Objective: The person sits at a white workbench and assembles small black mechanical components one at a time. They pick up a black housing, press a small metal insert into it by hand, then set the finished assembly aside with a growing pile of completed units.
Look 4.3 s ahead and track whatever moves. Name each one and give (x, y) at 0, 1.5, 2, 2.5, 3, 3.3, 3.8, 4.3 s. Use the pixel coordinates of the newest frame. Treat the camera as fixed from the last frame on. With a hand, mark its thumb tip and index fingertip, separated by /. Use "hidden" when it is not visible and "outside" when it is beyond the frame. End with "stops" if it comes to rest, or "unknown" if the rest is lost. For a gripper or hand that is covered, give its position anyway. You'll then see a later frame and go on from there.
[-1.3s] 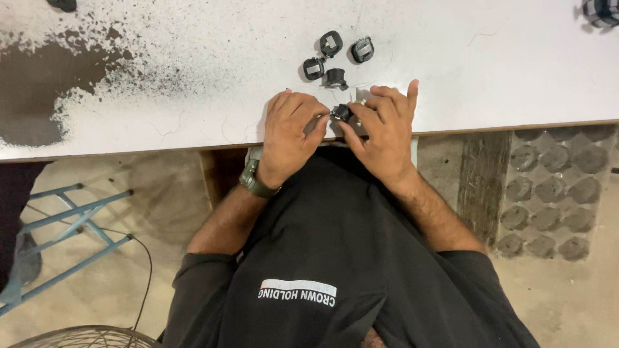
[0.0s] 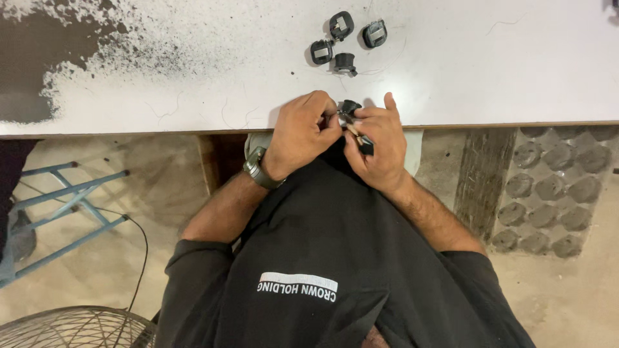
black round component with metal insert: (349, 108) (413, 61) stops
black round component with metal insert: (344, 64) (335, 103) (343, 104) stops
small black-handled cutter: (360, 138) (356, 90) (361, 95) (359, 137) (357, 138) (356, 137) (355, 141) (369, 96)
left hand: (335, 117)/(328, 115) (322, 112)/(327, 82) (329, 116)/(331, 108) (329, 118)/(330, 112) (333, 118)/(334, 114) (331, 117)/(330, 112) (330, 116)/(329, 115) (327, 105)/(326, 94)
right hand: (352, 131)/(355, 125) (336, 119)/(345, 94) (341, 119)/(356, 101) (350, 128)/(352, 121) (349, 129)/(350, 122) (349, 127)/(350, 123) (349, 126)/(348, 126) (356, 122)/(357, 106)

